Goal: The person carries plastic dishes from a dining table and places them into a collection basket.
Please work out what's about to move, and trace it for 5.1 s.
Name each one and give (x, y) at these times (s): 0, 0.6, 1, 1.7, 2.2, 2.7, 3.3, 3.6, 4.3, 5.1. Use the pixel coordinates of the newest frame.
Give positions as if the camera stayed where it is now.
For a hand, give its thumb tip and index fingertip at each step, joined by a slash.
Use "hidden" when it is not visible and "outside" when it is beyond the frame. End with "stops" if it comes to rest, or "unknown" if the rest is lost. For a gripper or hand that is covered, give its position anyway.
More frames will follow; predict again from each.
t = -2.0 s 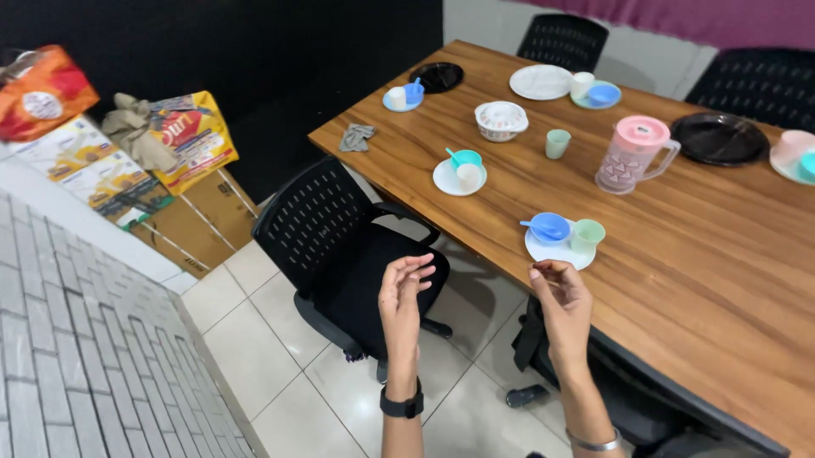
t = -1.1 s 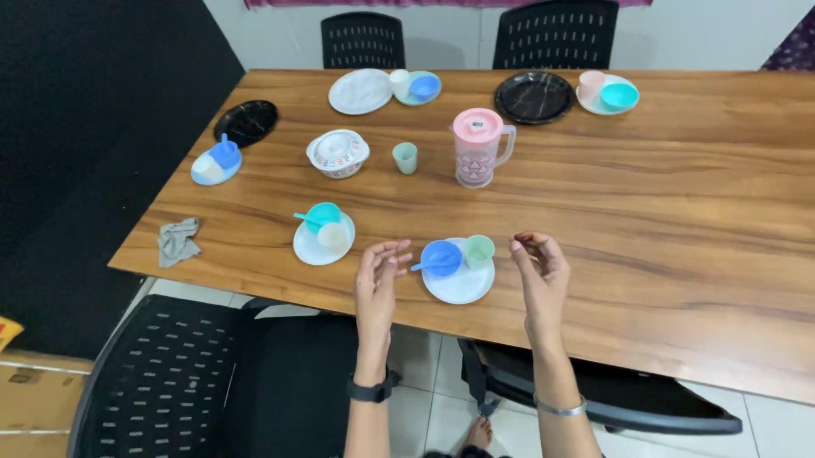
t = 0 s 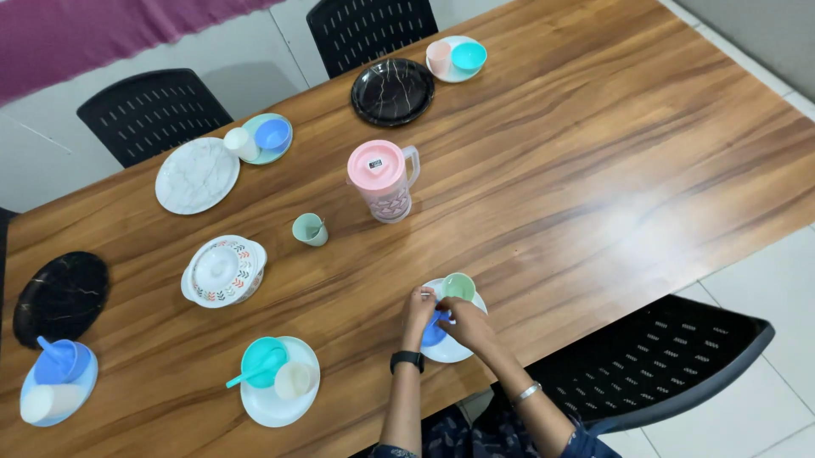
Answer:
small blue plastic bowl: (433, 331) (427, 327) (429, 335) outside outside hidden outside hidden hidden outside
blue plastic soup spoon: (414, 341) (429, 324) (425, 320) (416, 311) stops
left hand: (432, 293)/(431, 289) (422, 300)/(425, 297) (417, 292)/(419, 291) outside/(812, 385) outside outside outside outside outside outside
right hand: (439, 323)/(438, 306) (435, 328)/(431, 321) (445, 316)/(440, 317) outside outside outside outside unknown

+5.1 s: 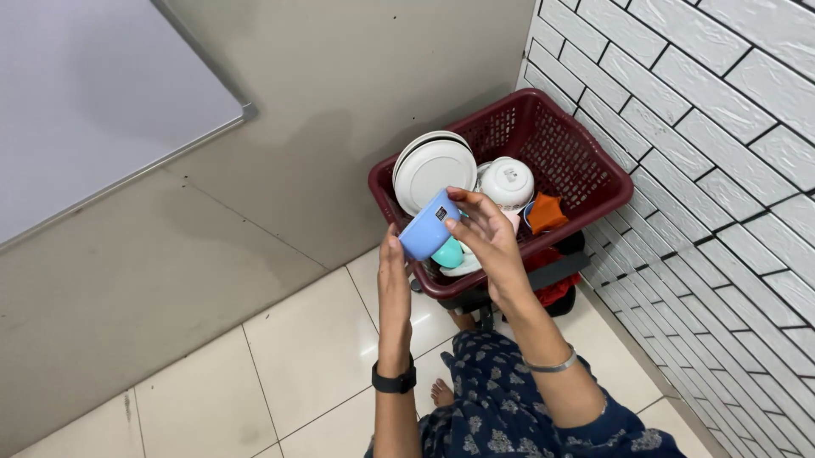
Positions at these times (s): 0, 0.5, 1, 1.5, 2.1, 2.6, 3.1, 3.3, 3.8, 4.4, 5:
small blue plastic bowl: (429, 226) (416, 189) (429, 227) (397, 208) (374, 260) hidden hidden hidden hidden hidden hidden
left hand: (389, 241)/(394, 225) (399, 202)/(391, 208) (386, 214)/(383, 220) (342, 247)/(338, 259) outside outside unknown
right hand: (447, 223)/(448, 193) (408, 207)/(425, 167) (419, 235)/(453, 215) (368, 226)/(393, 196) (232, 457)/(211, 405) outside unknown

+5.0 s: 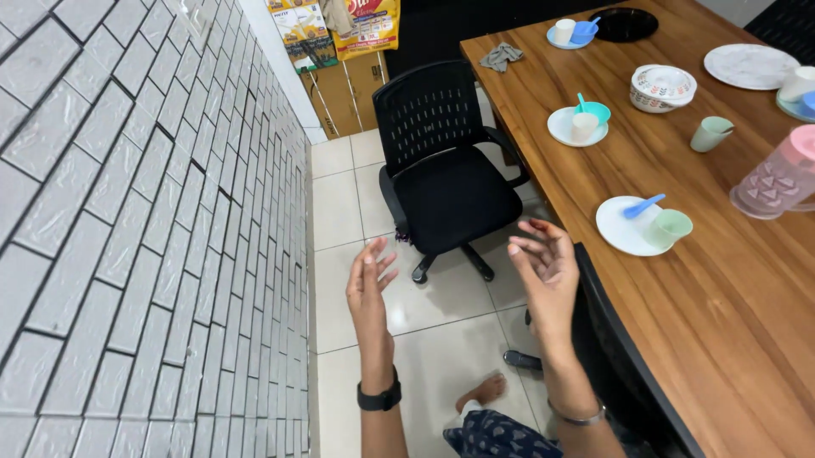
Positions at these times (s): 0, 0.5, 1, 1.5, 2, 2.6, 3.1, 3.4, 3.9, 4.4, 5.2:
blue plastic soup spoon: (641, 207) (641, 207) (641, 207) (641, 207) (641, 228) (701, 186) (760, 130) (746, 156) (757, 290) outside hidden
left hand: (367, 256)/(380, 239) (462, 115)/(470, 113) (591, 94)/(601, 98) (679, 104)/(686, 116) (631, 226)/(624, 235) (681, 186)/(689, 188) (724, 148)/(740, 149) (717, 171)/(736, 174) (716, 294)/(754, 303) outside unknown
right hand: (513, 249)/(531, 224) (583, 119)/(603, 105) (731, 122)/(765, 114) (746, 146)/(774, 145) (617, 228)/(644, 240) (668, 179)/(702, 187) (713, 126)/(762, 125) (695, 168)/(744, 171) (696, 296)/(766, 329) outside unknown

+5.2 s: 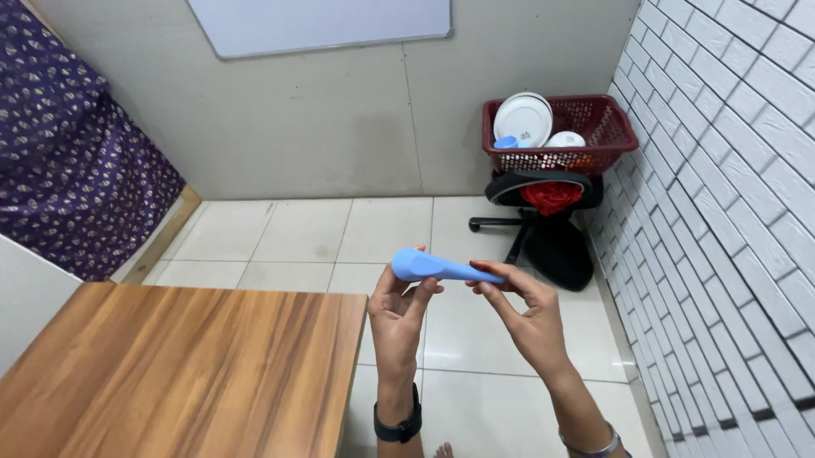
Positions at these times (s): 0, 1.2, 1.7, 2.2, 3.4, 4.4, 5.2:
blue plastic soup spoon: (441, 268) outside outside (539, 47) (500, 101) hidden hidden
left hand: (436, 277)/(423, 250) (522, 45)/(522, 36) (563, 3)/(570, 5) (537, 87)/(541, 91) (564, 91)/(570, 92) (461, 162)/(470, 182) outside
right hand: (479, 286)/(474, 262) (538, 52)/(538, 43) (567, 21)/(572, 15) (538, 84)/(547, 82) (584, 86)/(589, 94) (329, 215)/(357, 229) (258, 414)/(295, 441)

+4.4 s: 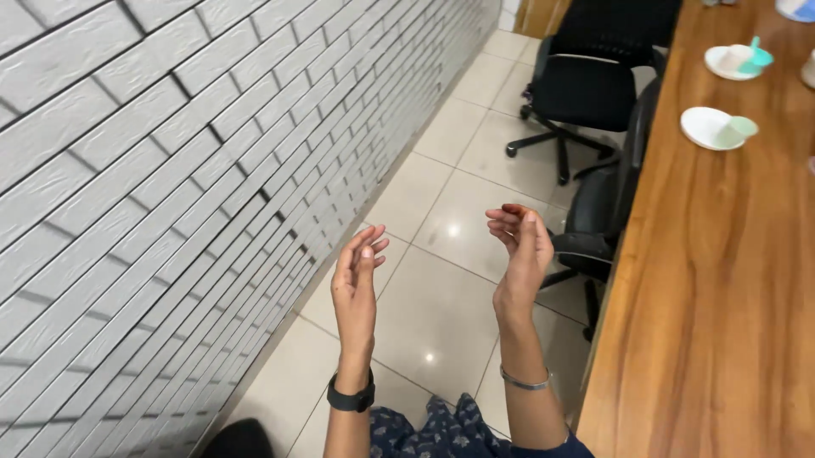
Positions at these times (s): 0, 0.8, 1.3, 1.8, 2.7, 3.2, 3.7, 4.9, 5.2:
pale green plastic cup: (736, 131) (736, 131) (736, 131) (736, 131) (736, 131) (736, 137) outside (470, 180) (399, 199)
left hand: (367, 248)/(373, 229) (472, 78)/(477, 68) (523, 53)/(540, 23) outside (765, 23)/(777, 20) (756, 54)/(778, 46) (783, 64)/(776, 57) (543, 218)/(524, 203) (487, 274)/(484, 252)
right hand: (533, 213)/(504, 209) (574, 101)/(552, 105) (642, 32)/(620, 37) outside/(773, 0) (710, 142)/(720, 149) (713, 137)/(719, 147) (792, 117)/(810, 128) (446, 205)/(448, 223) (372, 226)/(374, 241)

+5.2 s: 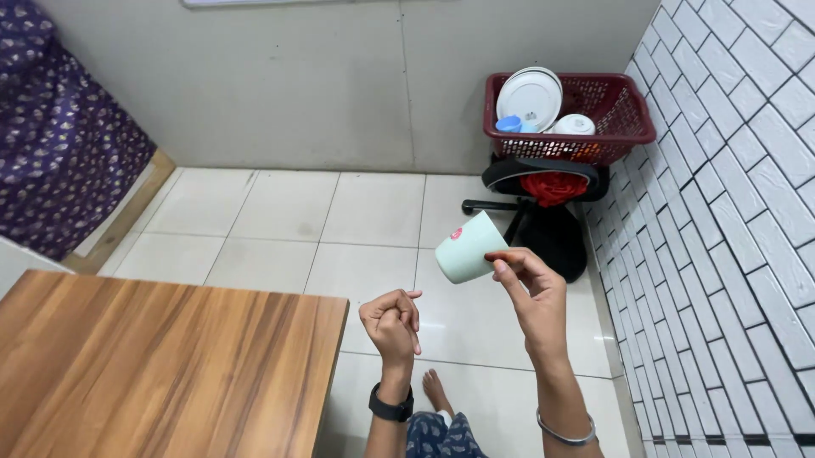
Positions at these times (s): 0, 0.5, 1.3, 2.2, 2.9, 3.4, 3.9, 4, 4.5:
pale green plastic cup: (471, 248) (417, 133) (457, 20) (519, 21) (545, 43) (533, 127) (521, 135) (510, 139) (510, 139)
left hand: (396, 310)/(402, 325) (384, 143)/(400, 136) (453, 18)/(449, 13) outside (547, 8)/(539, 20) (530, 82)/(522, 92) (516, 75)/(510, 85) (505, 64)/(500, 75) (377, 29)/(369, 41)
right hand: (495, 263)/(487, 258) (425, 149)/(423, 147) (465, 12)/(474, 0) (527, 3)/(540, 4) (541, 22)/(564, 25) (529, 105)/(547, 112) (520, 103)/(537, 105) (515, 73)/(530, 74) (397, 21)/(397, 21)

